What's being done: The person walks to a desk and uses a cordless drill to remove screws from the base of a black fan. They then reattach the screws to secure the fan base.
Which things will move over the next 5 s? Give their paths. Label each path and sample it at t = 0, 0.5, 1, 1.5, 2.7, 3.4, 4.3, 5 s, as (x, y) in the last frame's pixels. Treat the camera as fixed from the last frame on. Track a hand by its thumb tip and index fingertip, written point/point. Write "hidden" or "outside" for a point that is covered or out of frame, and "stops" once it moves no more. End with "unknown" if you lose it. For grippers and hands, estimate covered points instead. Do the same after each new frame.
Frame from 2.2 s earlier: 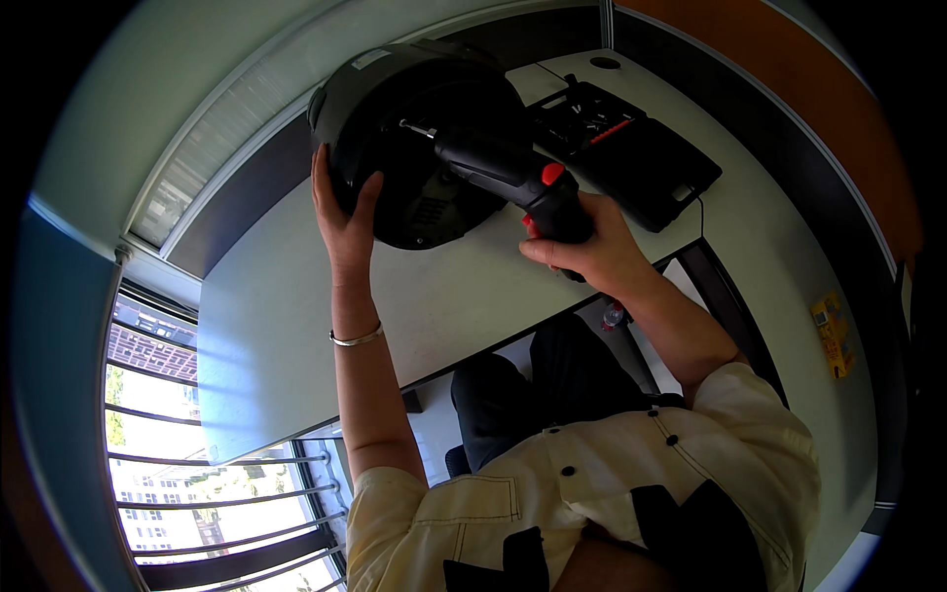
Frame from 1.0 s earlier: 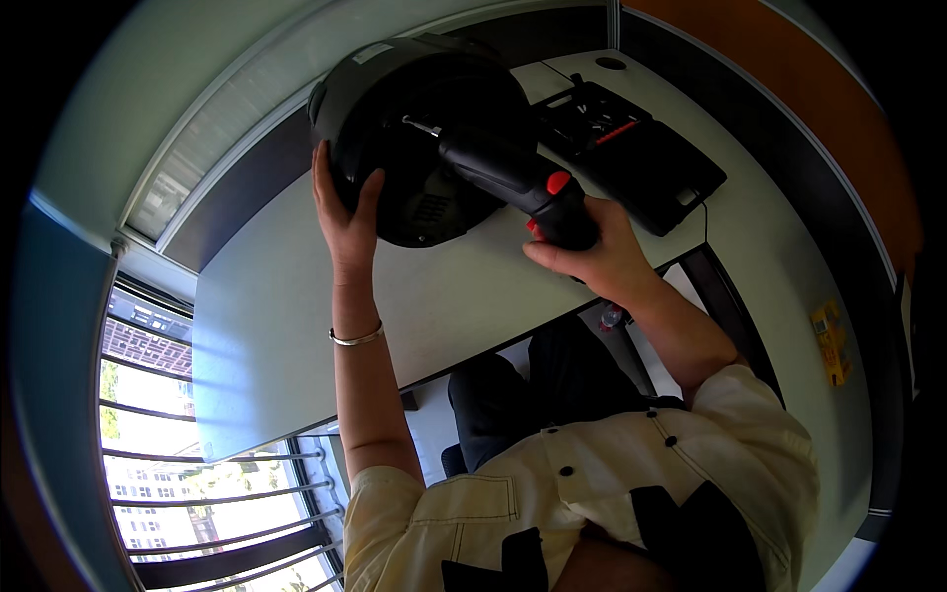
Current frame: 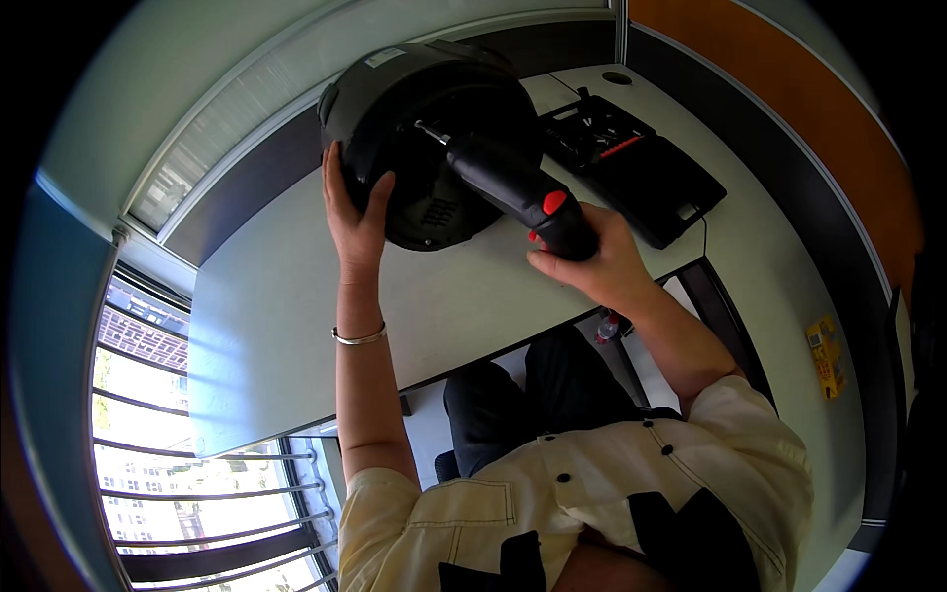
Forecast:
black and red cordless drill: (521, 189) (527, 183) (518, 189) (525, 180) (603, 216) (582, 248) (537, 291) (548, 202)
round black appliance with vented base: (428, 142) (427, 141) (428, 142) (428, 141) (439, 144) (468, 157) (468, 157) (438, 137)
left hand: (389, 174)/(339, 145) (390, 173)/(339, 145) (387, 176)/(336, 147) (380, 175)/(336, 146) (381, 180)/(328, 156) (561, 288)/(554, 267) (550, 327)/(538, 295) (403, 171)/(342, 138)
right hand: (535, 261)/(539, 238) (537, 259)/(541, 239) (534, 261)/(539, 237) (532, 258)/(540, 244) (587, 274)/(590, 255) (576, 311)/(569, 296) (555, 358)/(549, 330) (555, 276)/(558, 258)

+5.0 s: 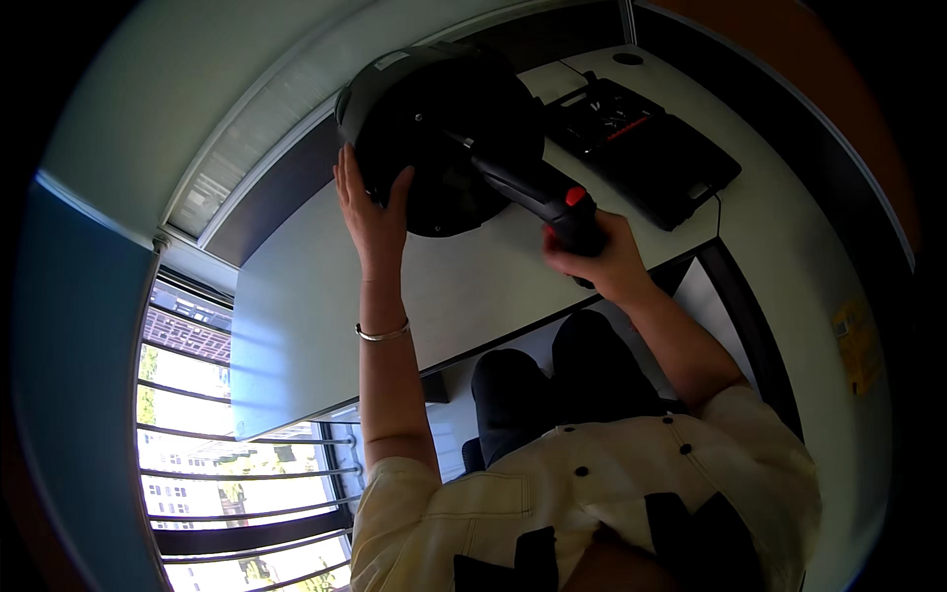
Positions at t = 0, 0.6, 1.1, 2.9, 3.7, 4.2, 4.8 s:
black and red cordless drill: (539, 189) (527, 168) (518, 165) (514, 163) (509, 169) (518, 156) (513, 158)
right hand: (548, 261)/(553, 243) (532, 242)/(539, 222) (528, 240)/(535, 221) (528, 235)/(538, 217) (533, 232)/(544, 213) stops

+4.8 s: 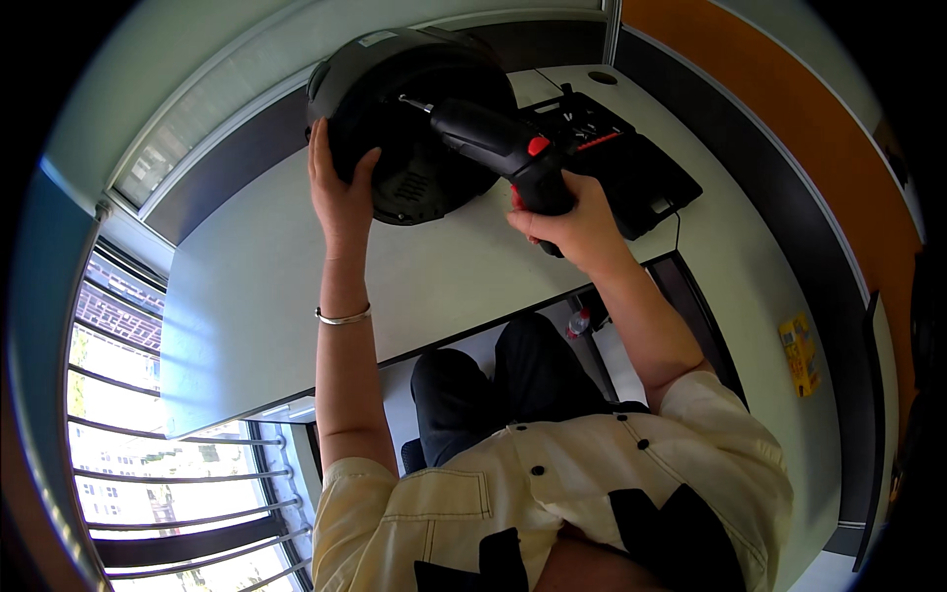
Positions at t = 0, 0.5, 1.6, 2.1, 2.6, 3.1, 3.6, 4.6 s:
black and red cordless drill: (502, 148) (492, 161) (561, 175) (606, 207) (599, 206) (608, 204) (613, 203) (591, 210)
small silver screw: (401, 98) (401, 98) hidden (389, 77) (403, 80) (437, 109) hidden hidden
left hand: (375, 149)/(325, 120) (375, 145)/(326, 117) (406, 98)/(405, 92) (402, 92)/(401, 87) (407, 93)/(406, 89) (436, 113)/(427, 111) (518, 203)/(518, 201) (374, 176)/(300, 155)
right hand: (513, 220)/(521, 207) (517, 219)/(528, 201) (553, 244)/(559, 230) (586, 246)/(592, 236) (579, 249)/(585, 238) (587, 248)/(590, 237) (590, 246)/(591, 233) (578, 266)/(581, 253)

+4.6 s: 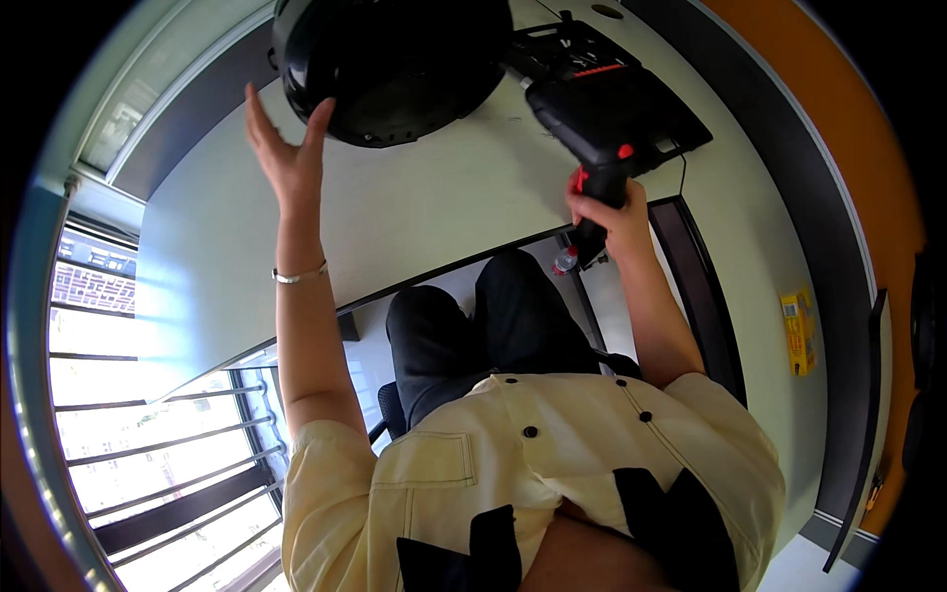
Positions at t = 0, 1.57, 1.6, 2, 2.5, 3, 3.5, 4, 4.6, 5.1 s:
black and red cordless drill: (589, 141) (456, 172) stops
left hand: (336, 101)/(255, 87) (337, 106)/(280, 85) stops
right hand: (570, 202)/(575, 188) (472, 233)/(481, 217) (472, 233)/(481, 217) (474, 227)/(486, 213) (479, 228)/(495, 210) (481, 222)/(494, 200) (485, 218)/(495, 197) (485, 223)/(495, 199) (489, 227)/(495, 205) (482, 227)/(496, 209)

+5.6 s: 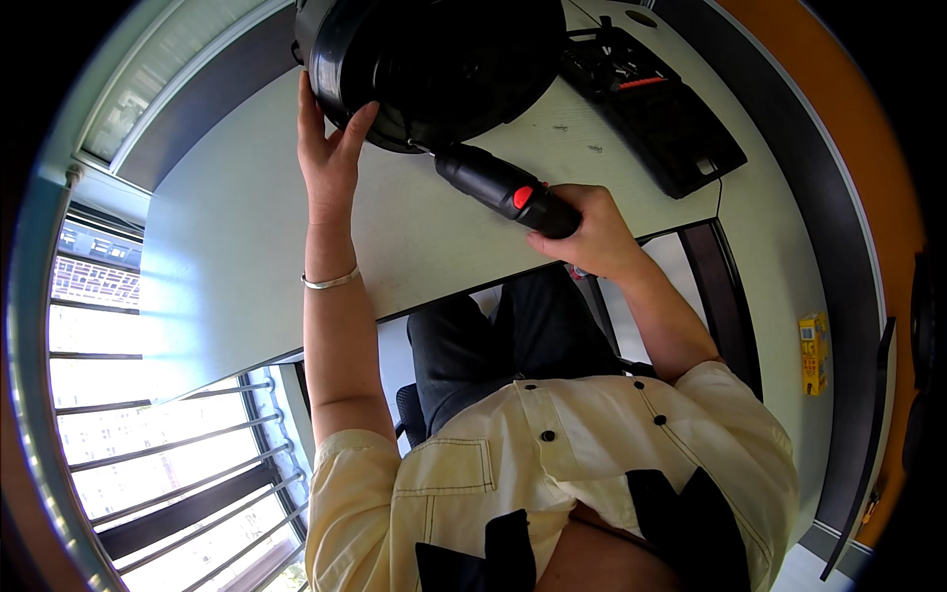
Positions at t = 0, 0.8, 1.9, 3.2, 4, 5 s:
black and red cordless drill: (503, 186) (584, 164) (649, 146) (650, 145) (651, 145) outside
round black appliance with vented base: (432, 62) (432, 48) (432, 48) (432, 48) (432, 48) (420, 30)
small silver screw: (410, 142) (376, 133) (376, 157) (481, 171) hidden hidden
left hand: (377, 101)/(311, 72) (421, 129)/(403, 128) (384, 148)/(377, 156) (490, 175)/(489, 171) (542, 176)/(550, 161) (381, 109)/(325, 82)
right hand: (536, 236)/(540, 214) (576, 231)/(582, 214) (624, 198)/(624, 183) (626, 196)/(623, 183) (626, 185)/(621, 172) outside

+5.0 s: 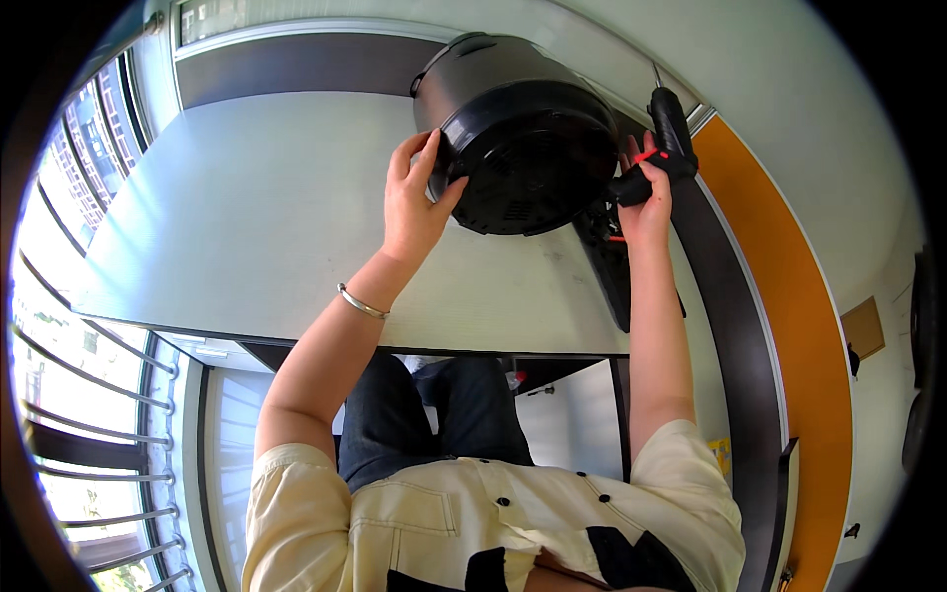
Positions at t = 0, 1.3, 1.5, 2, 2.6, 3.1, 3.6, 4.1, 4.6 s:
black and red cordless drill: (670, 145) (597, 94) (591, 90) (546, 81) (570, 92) (580, 101) (581, 104) (561, 98) (562, 101)
round black appliance with vented base: (515, 136) (459, 123) (463, 123) (453, 118) (462, 121) (464, 125) (458, 123) (440, 122) (445, 124)
left hand: (460, 178)/(440, 131) (345, 162)/(341, 127) (364, 136)/(337, 92) (482, 111)/(438, 35) (458, 90)/(427, 32) (440, 97)/(429, 37) (452, 119)/(410, 39) (422, 129)/(386, 45) (426, 129)/(389, 50)
right hand: (647, 163)/(651, 136) (593, 138)/(571, 97) (583, 137)/(558, 90) (538, 130)/(522, 124) (560, 132)/(531, 106) (564, 132)/(540, 110) (565, 133)/(537, 118) (548, 135)/(522, 122) (553, 137)/(524, 129)

